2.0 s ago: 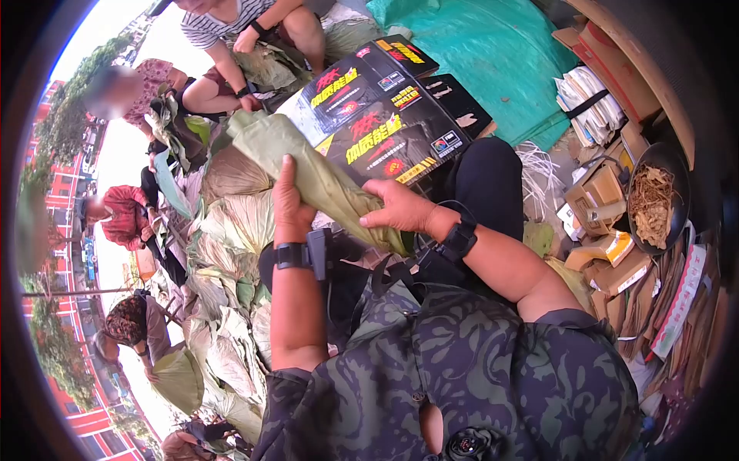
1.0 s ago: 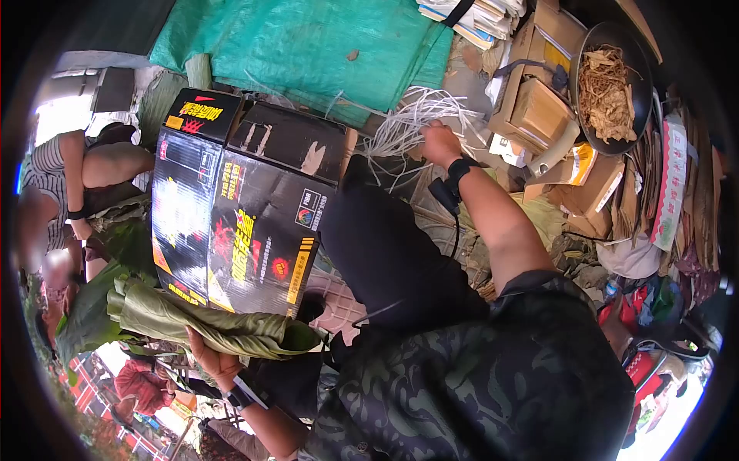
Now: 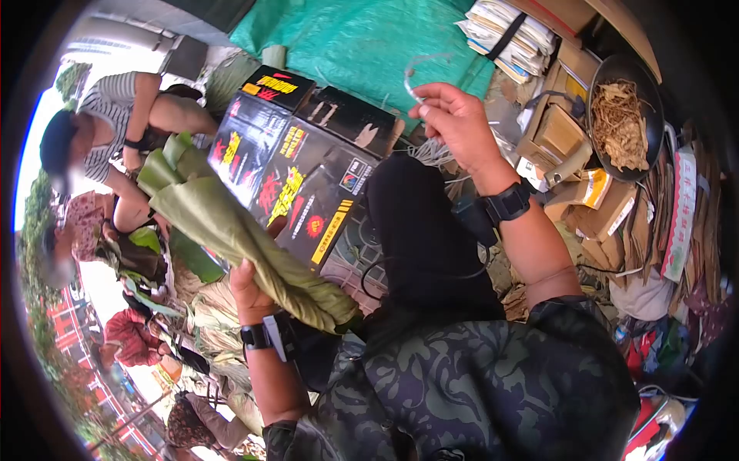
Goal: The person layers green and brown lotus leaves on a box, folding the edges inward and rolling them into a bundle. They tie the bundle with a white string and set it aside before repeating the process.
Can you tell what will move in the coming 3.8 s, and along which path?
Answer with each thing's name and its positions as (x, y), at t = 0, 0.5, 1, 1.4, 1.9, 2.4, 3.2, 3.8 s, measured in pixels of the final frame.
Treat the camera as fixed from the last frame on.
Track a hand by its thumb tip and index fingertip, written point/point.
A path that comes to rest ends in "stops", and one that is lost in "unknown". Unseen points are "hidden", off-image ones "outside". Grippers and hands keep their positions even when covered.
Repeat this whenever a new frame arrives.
rolled lotus leaf bundle: (245, 240) (247, 273) (261, 246) (255, 255) (256, 255) (262, 259) (270, 261) (275, 263)
white string: (412, 83) (265, 272) (274, 246) (257, 252) (252, 277) (248, 274) (260, 265) (274, 270)
left hand: (243, 261)/(258, 220) (253, 277)/(252, 261) (265, 255)/(243, 253) (269, 258)/(256, 253) (267, 257)/(263, 251) (252, 260)/(253, 253) (271, 266)/(271, 264) (266, 260)/(260, 263)
right hand: (422, 110)/(413, 95) (267, 275)/(264, 270) (276, 250)/(275, 242) (255, 249)/(256, 245) (247, 268)/(243, 241) (257, 244)/(263, 247) (261, 255)/(264, 255) (266, 258)/(267, 258)

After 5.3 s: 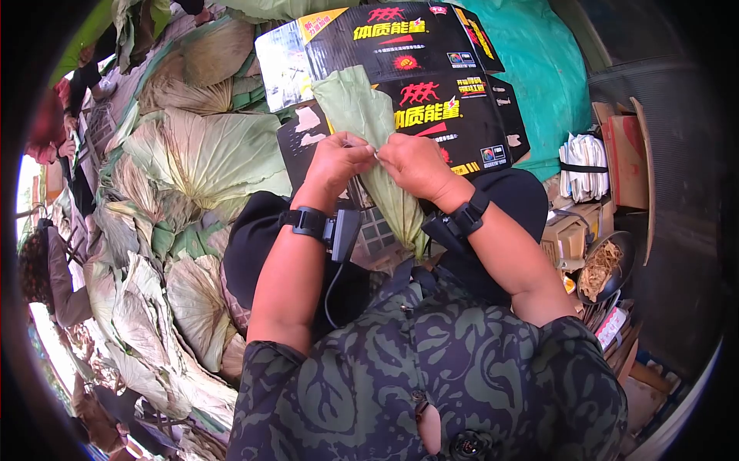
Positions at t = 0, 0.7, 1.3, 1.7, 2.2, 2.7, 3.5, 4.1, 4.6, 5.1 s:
rolled lotus leaf bundle: (372, 156) (371, 157) (371, 156) (376, 158) (381, 160) (382, 151) (446, 115) (505, 21) outside outside
white string: (374, 152) (363, 151) (369, 141) (368, 146) (367, 140) (379, 139) (444, 95) outside hidden hidden
large green lotus leaf: hidden hidden hidden hidden (380, 3) (380, 3) (380, 3) (380, 3) (371, 28) (387, 68)
left hand: (370, 146)/(365, 145) (357, 150)/(356, 145) (365, 142)/(361, 139) (369, 146)/(363, 142) (370, 146)/(363, 142) (367, 140)/(347, 141) (387, 117)/(378, 115) (362, 121)/(353, 118) (341, 113)/(329, 118) (335, 110)/(330, 100)
right hand: (383, 163)/(387, 161) (370, 150)/(362, 142) (374, 143)/(368, 141) (377, 148)/(374, 144) (381, 139)/(381, 133) (384, 163)/(397, 136) (478, 168)/(476, 134) (531, 24)/(517, 19) (394, 93)/(385, 71) (476, 99)/(465, 89)

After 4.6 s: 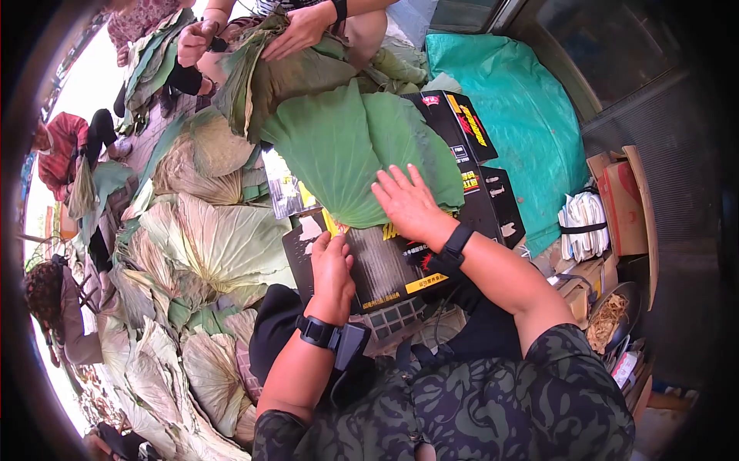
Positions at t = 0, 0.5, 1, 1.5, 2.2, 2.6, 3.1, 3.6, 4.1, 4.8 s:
large green lotus leaf: (360, 156) (375, 196) (408, 213) (405, 208) (394, 213) stops
brown dried lotus leaf: hidden hidden hidden hidden (356, 137) (356, 137) (393, 122) (383, 187) (400, 210) (392, 214)
left hand: (341, 233)/(331, 231) (336, 227)/(331, 214) (340, 258)/(342, 255) (337, 275)/(337, 271) (345, 286)/(345, 278) (338, 282)/(339, 276) (366, 236)/(367, 231) (417, 331)/(416, 327) (390, 254)/(374, 217) (388, 248)/(357, 214)
right hand: (389, 205)/(379, 183) (464, 213)/(453, 205) (482, 274)/(472, 257) (591, 318)/(596, 306) (605, 352)/(610, 343) (542, 294)/(556, 251) (439, 92)/(444, 88) (433, 238)/(421, 233) (447, 279)/(429, 265) (411, 225)/(411, 188)

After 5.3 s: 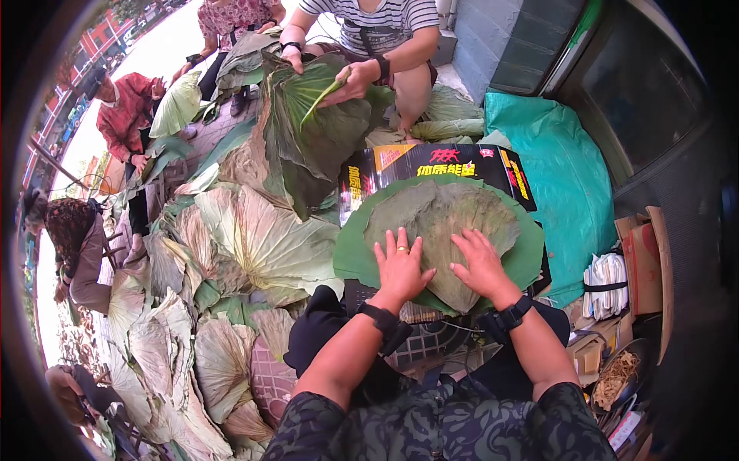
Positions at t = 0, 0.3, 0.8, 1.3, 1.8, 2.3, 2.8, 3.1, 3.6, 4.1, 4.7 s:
gray-green lotus leaf: (323, 98) (323, 98) (431, 151) (433, 147) (463, 226) (467, 231) (468, 236) (484, 233) stops
yellow-veined green lotus leaf: hidden (304, 115) (304, 115) (304, 115) (304, 115) (304, 115) (304, 115) (304, 115) (304, 115) (372, 139) (434, 184)
left hand: (431, 271)/(417, 237) (433, 265)/(417, 234) (427, 268)/(416, 241) (432, 269)/(423, 246) (439, 255)/(433, 258) (441, 262)/(435, 255) (429, 287)/(422, 285) (460, 259)/(465, 230) (454, 249)/(447, 221) (415, 242)/(414, 227) (422, 267)/(419, 263)
right hand: (454, 266)/(455, 235) (448, 226)/(453, 180) (488, 138)/(463, 114) (484, 126)/(469, 114) (458, 274)/(455, 279) (483, 263)/(476, 269) (490, 281)/(495, 287) (473, 239)/(481, 216) (466, 242)/(472, 219) (460, 132)/(470, 123) (482, 255)/(481, 247)

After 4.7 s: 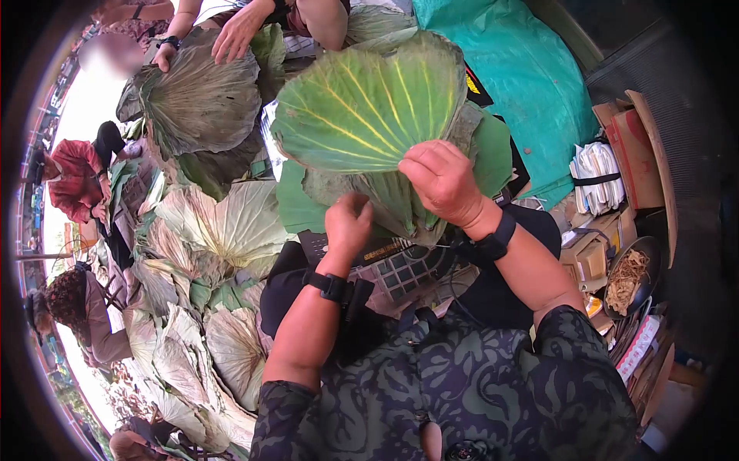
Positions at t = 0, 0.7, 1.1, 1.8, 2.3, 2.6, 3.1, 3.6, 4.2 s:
large green lotus leaf: (393, 179) (396, 173) (394, 170) (369, 161) (358, 173) (355, 168) (369, 158) (379, 155) (367, 158)
gray-green lotus leaf: (387, 198) (387, 198) (450, 173) hidden hidden hidden hidden hidden hidden
yellow-veined green lotus leaf: (369, 106) (373, 148) (373, 153) (335, 150) (325, 156) (322, 153) hidden hidden hidden
left hand: (365, 201)/(361, 198) (407, 195)/(395, 156) (411, 197)/(419, 163) (403, 204)/(398, 181) (340, 218)/(340, 224) (327, 203)/(319, 204) (389, 170)/(369, 161) (399, 182)/(382, 150) (385, 185)/(372, 168)
right hand: (415, 175)/(409, 166) (490, 177)/(510, 171) (480, 161)/(482, 153) (427, 192)/(418, 161) (404, 188)/(404, 154) (398, 190)/(402, 155) (403, 193)/(405, 162) (434, 169)/(449, 147) (397, 173)/(390, 148)

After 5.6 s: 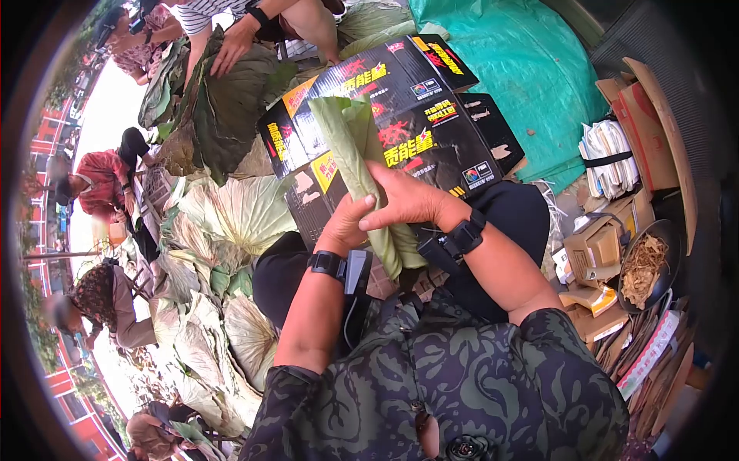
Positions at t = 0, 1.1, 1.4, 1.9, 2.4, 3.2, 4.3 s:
large green lotus leaf: (364, 179) (361, 193) (369, 190) (359, 170) (399, 148) (391, 188) (380, 242)
white string: hidden hidden hidden hidden (519, 216) (452, 230) (403, 264)
left hand: (371, 194)/(383, 180) (359, 201)/(372, 179) (356, 179)/(377, 159) (347, 156)/(362, 145) (402, 151)/(397, 138) (408, 213)/(412, 188) (384, 231)/(396, 214)
right hand: (364, 219)/(357, 164) (391, 264)/(395, 206) (460, 253)/(471, 218) (545, 235)/(548, 230) (512, 221)/(516, 214) (468, 229)/(454, 227) (373, 224)/(364, 223)

